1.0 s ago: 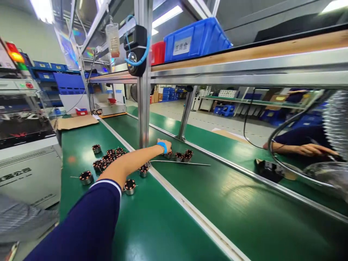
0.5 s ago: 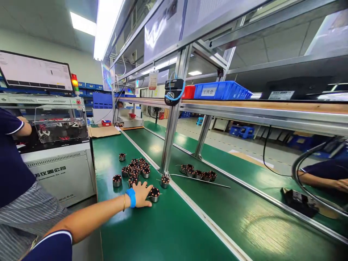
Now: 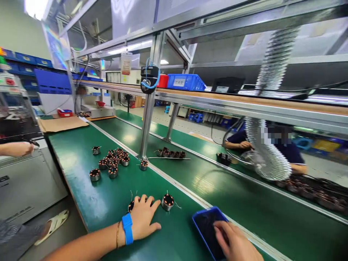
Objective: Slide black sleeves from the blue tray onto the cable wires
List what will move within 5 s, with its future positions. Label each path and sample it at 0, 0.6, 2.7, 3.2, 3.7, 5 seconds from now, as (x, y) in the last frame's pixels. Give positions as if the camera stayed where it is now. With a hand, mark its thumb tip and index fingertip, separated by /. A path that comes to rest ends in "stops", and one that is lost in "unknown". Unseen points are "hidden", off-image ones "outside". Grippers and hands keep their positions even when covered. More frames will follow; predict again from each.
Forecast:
copper-wound motor stator: (168, 202) (182, 246) outside stops
copper-wound motor stator: hidden (151, 214) (152, 214) (171, 246) (171, 247) outside
copper-wound motor stator: (133, 207) (140, 211) (140, 211) (140, 211) (140, 211) (137, 214)
left hand: (163, 226)/(162, 202) outside (149, 226)/(161, 216) (174, 255)/(178, 236) (176, 259)/(178, 238) (136, 236)/(141, 226)
right hand: (219, 227)/(214, 228) (222, 241)/(217, 248) unknown

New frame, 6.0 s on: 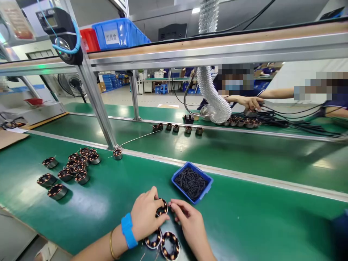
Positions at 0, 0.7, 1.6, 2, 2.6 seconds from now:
copper-wound motor stator: (162, 208) (162, 208) (163, 218) (164, 222) (164, 222)
left hand: (169, 218)/(164, 210) (168, 217)/(164, 211) (138, 197)/(136, 185) (83, 184)/(74, 176) (138, 194)/(136, 182)

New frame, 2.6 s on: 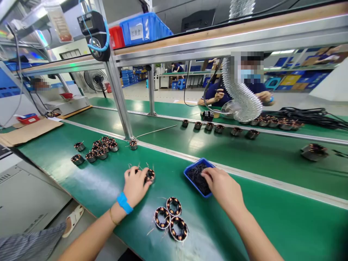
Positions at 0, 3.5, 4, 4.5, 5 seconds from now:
copper-wound motor stator: (163, 217) outside (143, 258) (148, 224) (148, 224)
copper-wound motor stator: (149, 175) (164, 186) (164, 186) (164, 186) (169, 182)
copper-wound motor stator: (135, 172) (148, 177) stops
left hand: (149, 180)/(148, 170) outside/(155, 252) outside/(155, 252) (159, 184)/(175, 185) (172, 187)/(170, 178)

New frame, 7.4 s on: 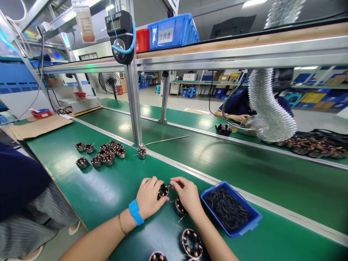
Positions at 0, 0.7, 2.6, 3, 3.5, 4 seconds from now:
copper-wound motor stator: (142, 153) (142, 153) (137, 174) (153, 216) stops
left hand: (168, 198)/(164, 186) (168, 199)/(164, 186) (137, 176)/(140, 171) (154, 223)/(154, 204) (156, 228)/(153, 210) (156, 228)/(154, 209)
right hand: (172, 181)/(170, 181) (172, 181)/(170, 182) (213, 178)/(211, 181) (180, 191)/(176, 192) (165, 202)/(159, 206) (164, 205)/(159, 213)

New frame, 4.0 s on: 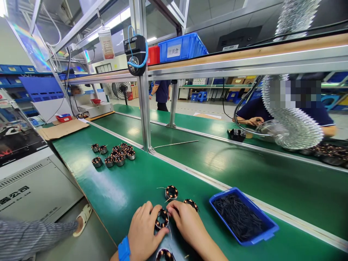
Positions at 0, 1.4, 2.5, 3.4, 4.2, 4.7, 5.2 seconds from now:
copper-wound motor stator: (198, 242) (198, 242) (198, 242) (198, 242) (199, 244) (169, 143) (167, 135)
copper-wound motor stator: (190, 207) (190, 207) (183, 205) (169, 136) (176, 138) stops
copper-wound motor stator: (171, 193) (171, 193) (174, 191) hidden (169, 137) stops
copper-wound motor stator: (162, 219) (162, 220) (172, 210) hidden hidden hidden hidden
left hand: (164, 229)/(162, 210) (158, 213)/(167, 195) (176, 206)/(183, 206) (182, 138)/(182, 135) (190, 256)/(182, 256) (171, 143)/(172, 142) (176, 134)/(174, 131)
right hand: (173, 207)/(168, 215) (201, 210)/(186, 196) (280, 208)/(250, 194) (301, 209)/(279, 192) unknown

